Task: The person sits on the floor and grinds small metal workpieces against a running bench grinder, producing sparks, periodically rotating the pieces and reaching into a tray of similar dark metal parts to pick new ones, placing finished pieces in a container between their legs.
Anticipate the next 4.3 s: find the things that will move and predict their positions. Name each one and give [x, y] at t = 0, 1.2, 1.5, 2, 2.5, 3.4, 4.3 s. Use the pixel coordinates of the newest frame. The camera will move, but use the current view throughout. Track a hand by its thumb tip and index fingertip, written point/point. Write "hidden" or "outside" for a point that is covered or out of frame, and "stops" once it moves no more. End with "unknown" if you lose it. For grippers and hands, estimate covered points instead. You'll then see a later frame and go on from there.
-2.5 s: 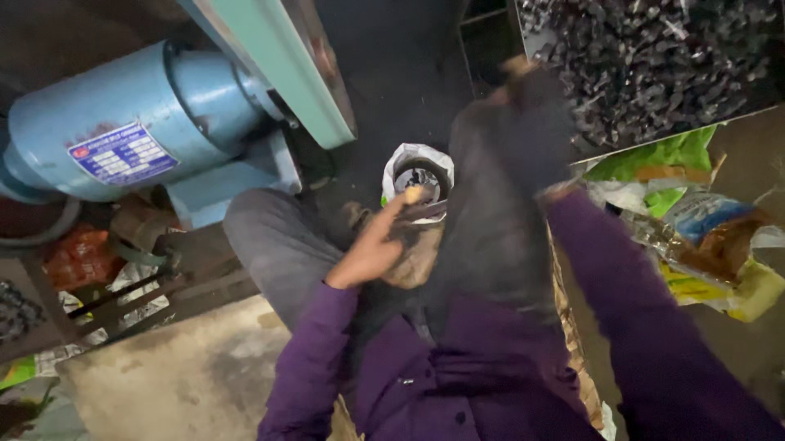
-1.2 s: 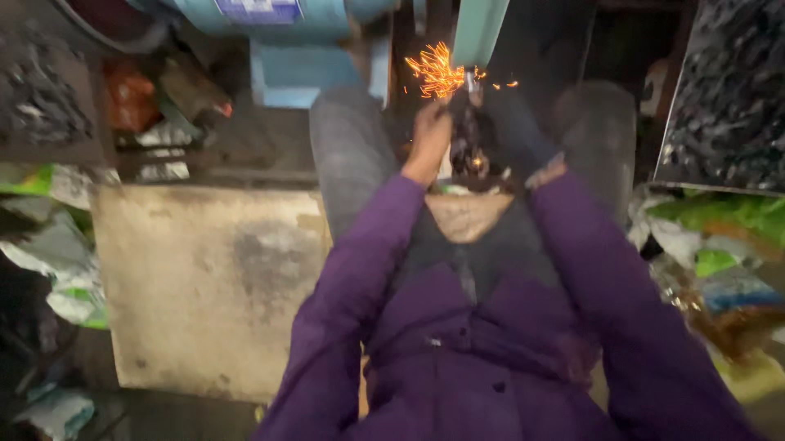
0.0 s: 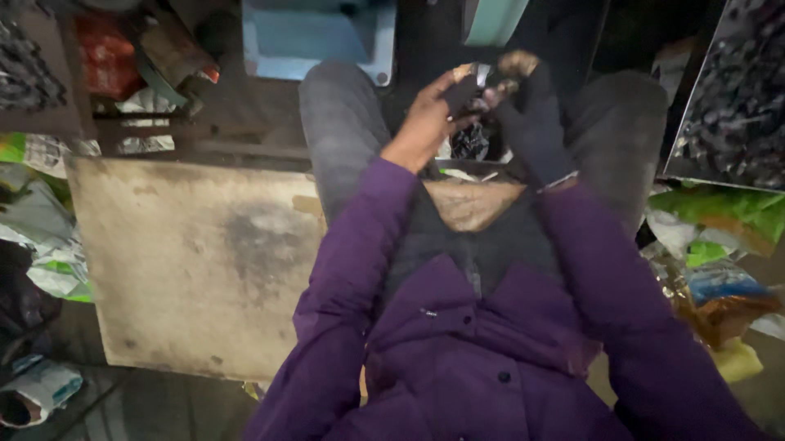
small dark metal workpiece: [482, 77] [478, 56] [480, 90] [534, 81] hidden hidden hidden
small dark metal workpiece: hidden hidden hidden hidden hidden [547, 68] [484, 61]
left hand: [463, 95]/[472, 70] [467, 74]/[481, 59] [455, 90]/[472, 68] [483, 133]/[505, 114] [471, 162]/[485, 138] [475, 106]/[491, 80] [464, 89]/[478, 69]
right hand: [487, 99]/[492, 83] [474, 85]/[467, 90] [483, 101]/[490, 84] [581, 69]/[583, 68] [712, 84]/[738, 56] [565, 65]/[583, 47] [490, 71]/[484, 80]

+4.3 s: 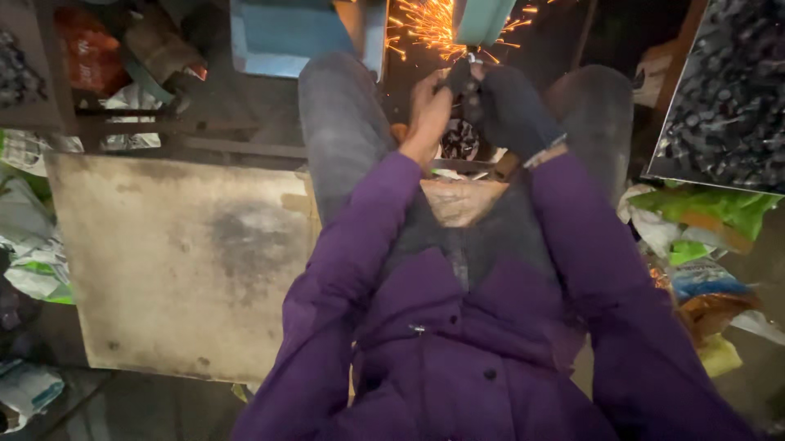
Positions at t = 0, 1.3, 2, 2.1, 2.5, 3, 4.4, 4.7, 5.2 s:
small dark metal workpiece: [472, 61] [462, 100] [476, 62] [471, 67] [459, 95] [502, 57] hidden hidden hidden
small dark metal workpiece: hidden hidden hidden hidden hidden hidden [467, 78] [475, 62] [473, 82]
left hand: [453, 89]/[466, 70] [448, 88]/[458, 62] [463, 88]/[469, 70] [463, 81]/[471, 72] [452, 77]/[466, 67] [469, 98]/[483, 75] [446, 94]/[458, 69] [452, 90]/[468, 69] [459, 79]/[477, 71]
right hand: [479, 72]/[472, 80] [477, 94]/[469, 86] [472, 96]/[469, 87] [468, 87]/[465, 88] [466, 105]/[468, 93] [522, 48]/[513, 49] [473, 94]/[466, 102] [479, 73]/[472, 76] [479, 89]/[471, 89]

